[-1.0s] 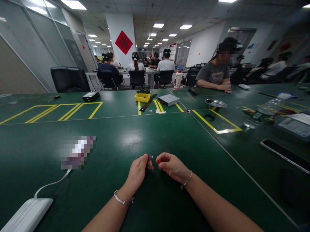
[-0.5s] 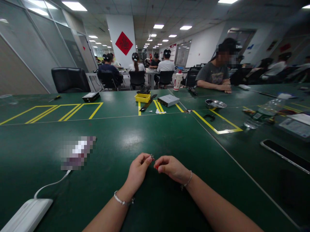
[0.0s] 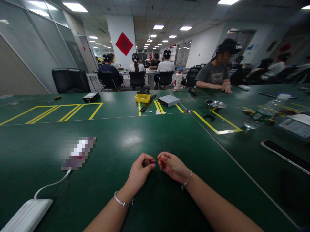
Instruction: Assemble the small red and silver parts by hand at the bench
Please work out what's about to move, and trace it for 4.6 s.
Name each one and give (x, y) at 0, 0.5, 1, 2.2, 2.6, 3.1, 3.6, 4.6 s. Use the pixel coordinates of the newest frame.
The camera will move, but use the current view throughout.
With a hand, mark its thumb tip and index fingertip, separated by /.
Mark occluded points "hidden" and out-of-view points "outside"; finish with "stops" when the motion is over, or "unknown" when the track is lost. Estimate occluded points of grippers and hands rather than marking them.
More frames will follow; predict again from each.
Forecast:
left hand: (154, 164)/(153, 161) (154, 166)/(154, 162) (151, 158)/(152, 165) (152, 165)/(151, 161) (151, 164)/(152, 156) (151, 160)/(154, 156) (153, 167)/(153, 162) (154, 165)/(155, 159)
right hand: (161, 158)/(160, 158) (161, 163)/(160, 160) (160, 164)/(160, 160) (160, 165)/(161, 160) (160, 166)/(161, 160) (161, 158)/(158, 159) (160, 164)/(160, 158) (160, 163)/(159, 160)

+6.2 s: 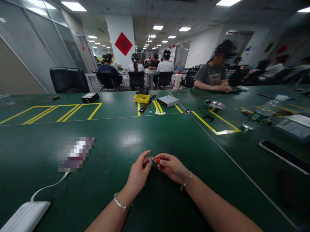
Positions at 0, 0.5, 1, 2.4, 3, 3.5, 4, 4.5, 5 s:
left hand: (151, 163)/(150, 152) (153, 167)/(149, 154) (151, 165)/(150, 151) (149, 164)/(155, 156) (150, 167)/(160, 162) (156, 175)/(166, 170) (151, 163)/(148, 158) (151, 164)/(153, 160) (150, 164)/(148, 162)

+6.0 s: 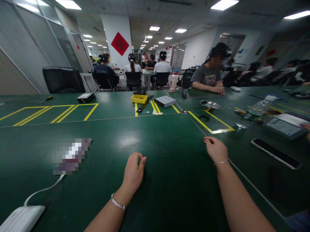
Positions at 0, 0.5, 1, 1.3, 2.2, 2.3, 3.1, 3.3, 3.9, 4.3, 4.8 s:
small red plastic part: (204, 140) (207, 142) (211, 145) (211, 145) (211, 145) (211, 145) (211, 145) (211, 145) (189, 147) (179, 149) (157, 159)
small silver metal part: (205, 142) (208, 144) (212, 147) (212, 147) hidden hidden hidden (152, 160) (147, 158) (149, 159) (148, 156)
left hand: (144, 158)/(143, 160) (147, 161)/(145, 164) (147, 163)/(148, 157) (151, 168)/(152, 155) (149, 167)/(152, 157) (149, 167)/(152, 157) (154, 168)/(154, 165) (151, 164)/(151, 163) (147, 160)/(150, 157) (149, 161)/(151, 160) (148, 159)/(149, 164)
right hand: (206, 140)/(203, 139) (208, 141)/(208, 139) (152, 177)/(147, 160) (183, 144)/(182, 140) (210, 143)/(210, 143) (209, 144)/(212, 143) (152, 163)/(152, 162) (163, 154)/(162, 149) (210, 146)/(206, 144) (180, 149)/(178, 147) (158, 156)/(155, 156)

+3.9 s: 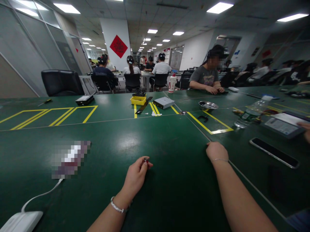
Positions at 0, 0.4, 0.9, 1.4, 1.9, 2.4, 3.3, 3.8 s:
small red plastic part: (189, 149) (178, 150) (156, 161) (156, 163) (154, 164) (153, 167) (155, 162) (155, 164)
small silver metal part: (146, 160) (149, 161) (147, 158) (148, 159) (150, 162) (147, 160) (151, 166) (147, 161)
left hand: (147, 162)/(150, 160) (149, 163)/(150, 162) (147, 161)/(149, 166) (148, 162)/(151, 166) (149, 163)/(150, 164) (144, 159)/(148, 170) (152, 169)/(150, 168) (144, 160)/(148, 170)
right hand: (209, 147)/(205, 145) (179, 150)/(177, 149) (158, 158)/(155, 158) (157, 163)/(156, 159) (157, 163)/(155, 161) (155, 167)/(153, 165) (157, 163)/(156, 159) (157, 161)/(155, 164)

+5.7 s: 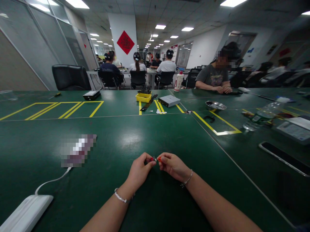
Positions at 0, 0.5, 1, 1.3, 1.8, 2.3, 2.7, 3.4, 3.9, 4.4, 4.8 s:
left hand: (154, 163)/(153, 162) (154, 163)/(154, 163) (151, 157)/(152, 168) (153, 161)/(153, 161) (153, 161)/(152, 163) (152, 158)/(153, 162) (152, 165)/(152, 162) (153, 164)/(152, 161) (152, 159)/(151, 155) (151, 157)/(154, 155) (151, 156)/(155, 163)
right hand: (161, 158)/(159, 160) (161, 161)/(161, 157) (160, 167)/(159, 162) (159, 169)/(159, 163) (161, 162)/(160, 160) (160, 162)/(159, 160) (162, 156)/(161, 159) (162, 160)/(160, 156) (161, 162)/(159, 157) (160, 164)/(157, 160) (163, 157)/(160, 159)

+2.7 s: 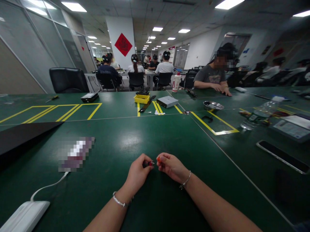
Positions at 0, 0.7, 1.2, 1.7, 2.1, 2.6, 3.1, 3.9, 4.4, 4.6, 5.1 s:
small red plastic part: (158, 160) (158, 161) (158, 162) (157, 165) (159, 160) (160, 159) (157, 159) (154, 159) (154, 159) (159, 153) (212, 143)
small silver metal part: (152, 163) (151, 162) (151, 158) (151, 158) (151, 160) (155, 162) (154, 162) (151, 162) (152, 161) (158, 156) (213, 144)
left hand: (151, 167)/(151, 164) (151, 166)/(150, 162) (151, 161)/(150, 157) (149, 158)/(152, 157) (149, 158)/(153, 165) (154, 165)/(153, 162) (154, 166)/(154, 162) (152, 164)/(151, 162) (152, 164)/(151, 161) (156, 167)/(154, 154) (147, 162)/(145, 151)
right hand: (160, 157)/(159, 160) (160, 161)/(158, 157) (160, 163)/(157, 158) (159, 166)/(155, 162) (161, 159)/(159, 161) (161, 160)/(162, 158) (158, 160)/(157, 159) (161, 161)/(154, 158) (157, 162)/(152, 158) (163, 153)/(161, 149) (211, 144)/(210, 143)

